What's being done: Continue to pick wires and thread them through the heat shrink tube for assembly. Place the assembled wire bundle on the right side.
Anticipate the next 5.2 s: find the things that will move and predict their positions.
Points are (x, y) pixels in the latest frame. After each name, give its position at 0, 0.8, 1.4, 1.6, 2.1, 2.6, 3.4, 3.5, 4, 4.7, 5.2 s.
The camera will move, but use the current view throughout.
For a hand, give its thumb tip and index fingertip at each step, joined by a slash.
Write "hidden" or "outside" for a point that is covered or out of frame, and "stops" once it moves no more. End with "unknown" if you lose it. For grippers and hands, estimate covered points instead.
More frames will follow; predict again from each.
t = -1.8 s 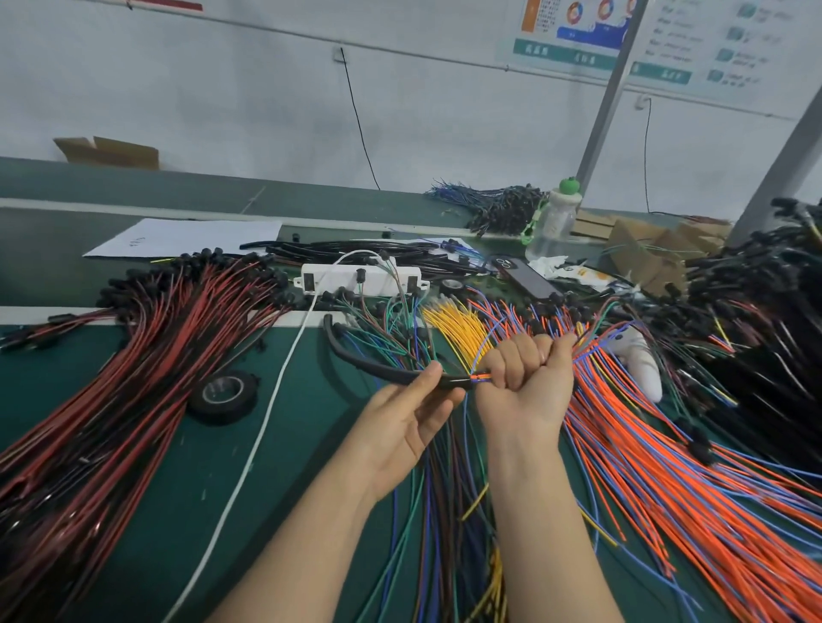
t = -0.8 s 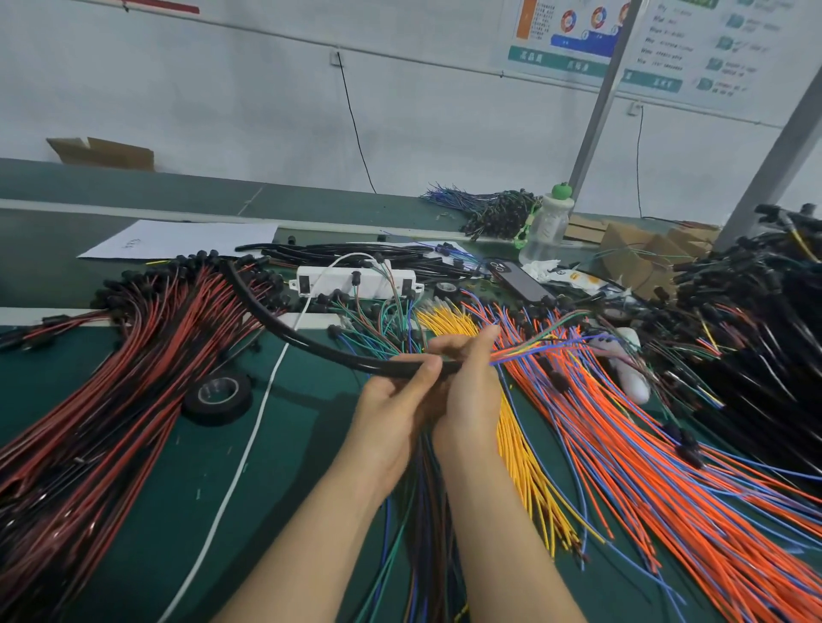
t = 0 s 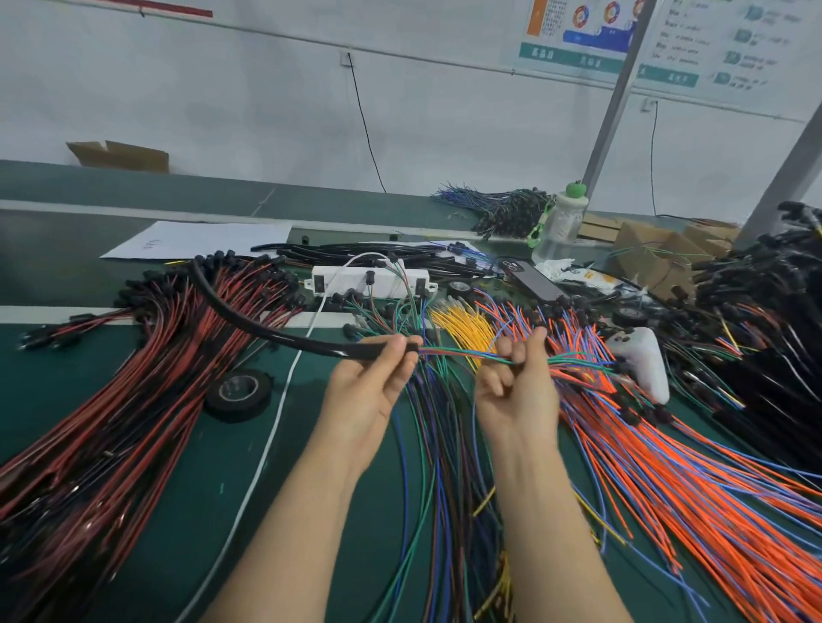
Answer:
wire bundle in black tube: (360, 351) (383, 359) (347, 338) (338, 346) (338, 344) (351, 331) (395, 342) (413, 338) (639, 184) outside hidden
left hand: (403, 342)/(411, 340) (434, 350)/(443, 354) (378, 319)/(390, 321) (391, 324)/(408, 331) (394, 322)/(415, 334) (474, 323)/(489, 325) (464, 357)/(470, 380) (463, 355)/(450, 377) outside/(746, 41) outside (477, 270)/(477, 267)
right hand: (534, 328)/(517, 355) (488, 322)/(467, 344) (533, 334)/(511, 354) (501, 328)/(463, 335) (516, 337)/(496, 341) (529, 353)/(524, 354) (537, 338)/(530, 347) (556, 328)/(553, 334) (740, 100)/(698, 115) outside (497, 276)/(490, 268)

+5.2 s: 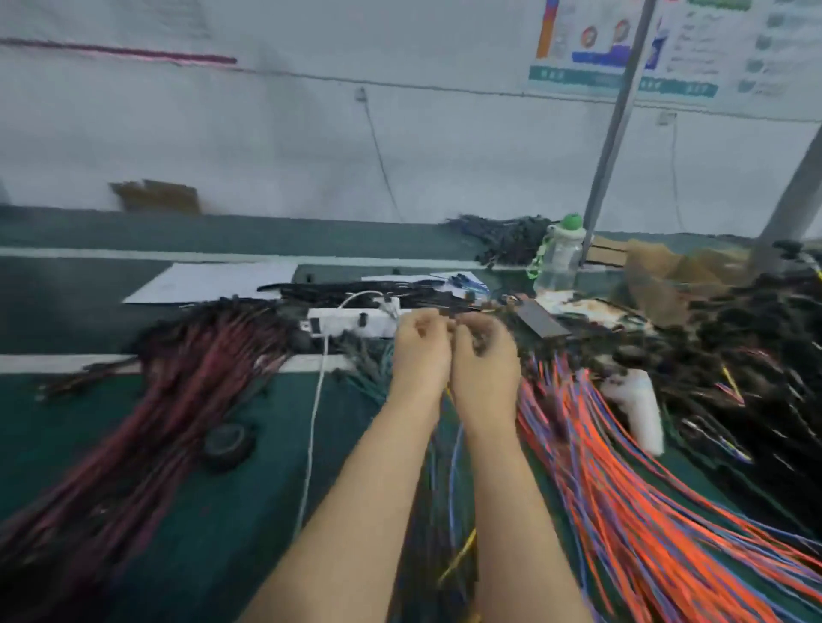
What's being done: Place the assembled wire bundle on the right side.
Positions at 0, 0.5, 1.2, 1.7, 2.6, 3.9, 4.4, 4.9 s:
bunch of coloured wires with connectors: hidden hidden (353, 351) (300, 470) (317, 462) (183, 278) (344, 384) (352, 433)
left hand: (441, 324)/(444, 319) (165, 409)/(180, 405) (340, 319)/(367, 372) (298, 402)/(314, 416) (326, 406)/(330, 417) (175, 180)/(198, 200) (355, 348)/(364, 381) (358, 424)/(374, 443)
right hand: (459, 331)/(453, 321) (189, 399)/(198, 388) (361, 261)/(350, 260) (377, 404)/(400, 384) (336, 415)/(327, 446) (286, 347)/(285, 350) (369, 333)/(343, 338) (391, 417)/(390, 432)

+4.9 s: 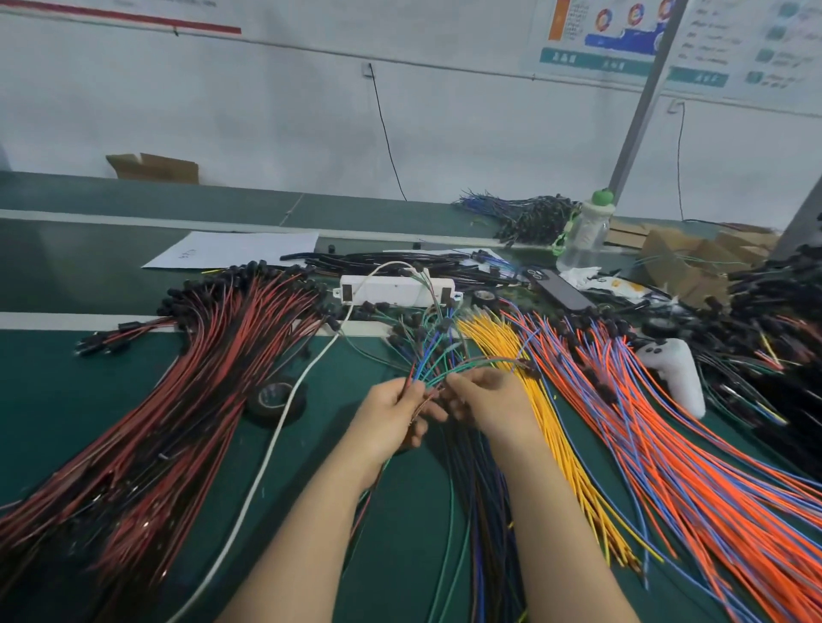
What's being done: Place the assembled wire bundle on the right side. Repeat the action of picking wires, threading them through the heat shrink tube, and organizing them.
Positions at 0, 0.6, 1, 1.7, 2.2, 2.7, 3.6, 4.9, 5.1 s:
bunch of coloured wires with connectors: (414, 389) (425, 393) (424, 395) (421, 400) (407, 390) (381, 381) (460, 403) (437, 381) (410, 378)
left hand: (420, 380)/(437, 398) (431, 388)/(439, 410) (432, 390)/(446, 410) (430, 390)/(444, 408) (421, 376)/(427, 393) (373, 283)/(380, 301) (468, 355)/(500, 366) (448, 325)/(466, 325) (396, 304)/(414, 306)
right hand: (450, 375)/(450, 389) (449, 360)/(447, 376) (458, 363)/(480, 359) (451, 360)/(451, 374) (462, 360)/(457, 366) (512, 401)/(533, 382) (465, 375)/(457, 370) (452, 337)/(449, 347) (440, 367)/(450, 379)

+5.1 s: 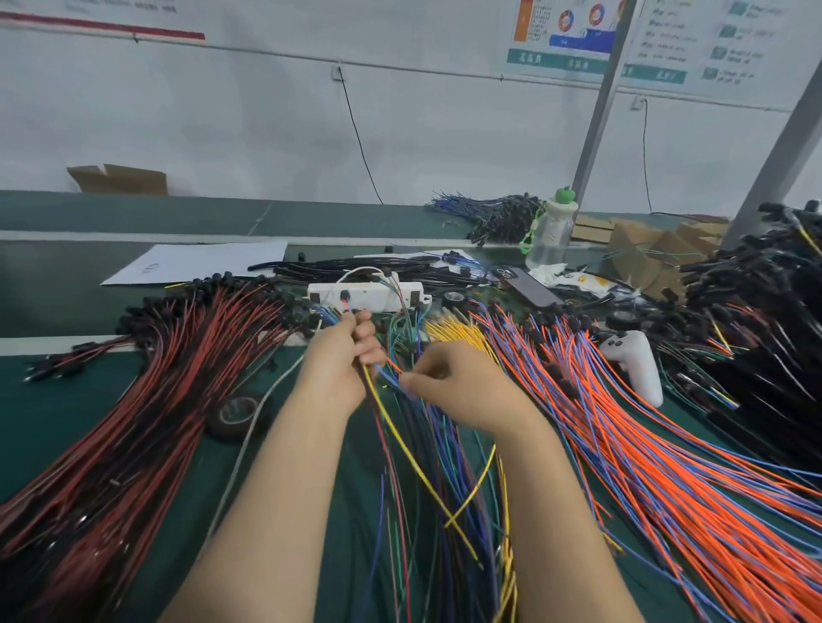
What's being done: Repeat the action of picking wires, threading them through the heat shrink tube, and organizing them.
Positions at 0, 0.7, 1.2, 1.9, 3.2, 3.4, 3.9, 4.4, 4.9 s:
bunch of coloured wires with connectors: (372, 385) (365, 382) (382, 328) (460, 321) (512, 338) (503, 335) (524, 285) (554, 262) (581, 246)
left hand: (357, 311)/(373, 313) (359, 309)/(383, 312) (393, 214)/(421, 263) (443, 321)/(452, 347) (383, 359)/(401, 372) (384, 349)/(408, 366) (406, 288)/(416, 297) (448, 286)/(452, 277) (514, 142)/(532, 130)
right hand: (401, 373)/(412, 384) (368, 315)/(351, 316) (379, 250)/(335, 268) (511, 241)/(494, 263) (505, 300)/(471, 326) (489, 295)/(456, 321) (513, 255)/(483, 271) (553, 242)/(521, 249) (584, 214)/(543, 210)

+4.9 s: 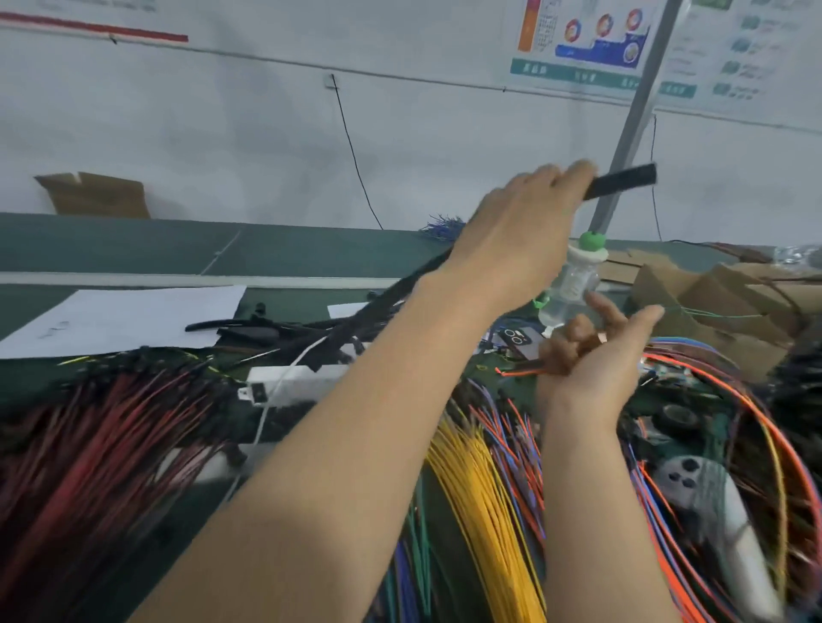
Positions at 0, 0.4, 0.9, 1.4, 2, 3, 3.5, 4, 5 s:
bunch of coloured wires with connectors: (649, 357) (620, 561) (545, 617) outside outside outside outside outside outside
black heat shrink tube: (430, 272) (199, 618) outside (434, 588) outside (379, 622) outside (351, 611) outside
left hand: (547, 193)/(574, 175) (457, 550)/(465, 499) outside outside outside outside outside outside outside
right hand: (653, 304)/(587, 294) (512, 496)/(506, 539) (444, 577)/outside (620, 572)/outside (560, 578)/outside (571, 592)/outside unknown

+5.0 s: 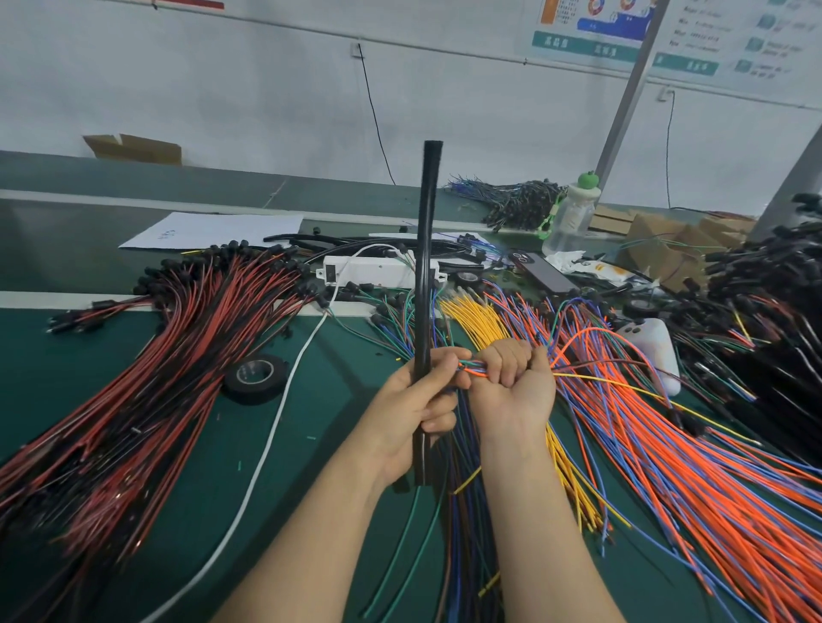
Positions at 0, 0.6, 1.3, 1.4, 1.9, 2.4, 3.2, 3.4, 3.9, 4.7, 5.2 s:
bunch of coloured wires with connectors: (557, 365) (564, 359) (563, 363) (564, 365) (572, 369) (580, 366) (582, 364) (581, 363) (547, 342) (513, 348) (480, 352)
black heat shrink tube: (423, 308) (320, 305) (317, 317) (318, 305) (338, 322) (330, 342) (312, 352) (317, 343) (239, 318) (197, 320) (236, 337)
left hand: (457, 362)/(471, 358) (355, 307)/(372, 319) (395, 322)/(403, 334) (439, 342)/(437, 347) (450, 355)/(447, 360) (449, 350)/(450, 355) (453, 354)/(455, 360) (464, 361)/(462, 366) (438, 338)/(439, 337) (395, 326)/(399, 328) (427, 335)/(435, 340)
right hand: (538, 335)/(533, 365) (544, 325)/(536, 356) (543, 328)/(532, 357) (546, 330)/(536, 356) (562, 341)/(548, 362) (571, 333)/(549, 359) (577, 333)/(550, 354) (577, 330)/(550, 352) (463, 309)/(413, 310) (545, 311)/(537, 329) (518, 316)/(499, 344)

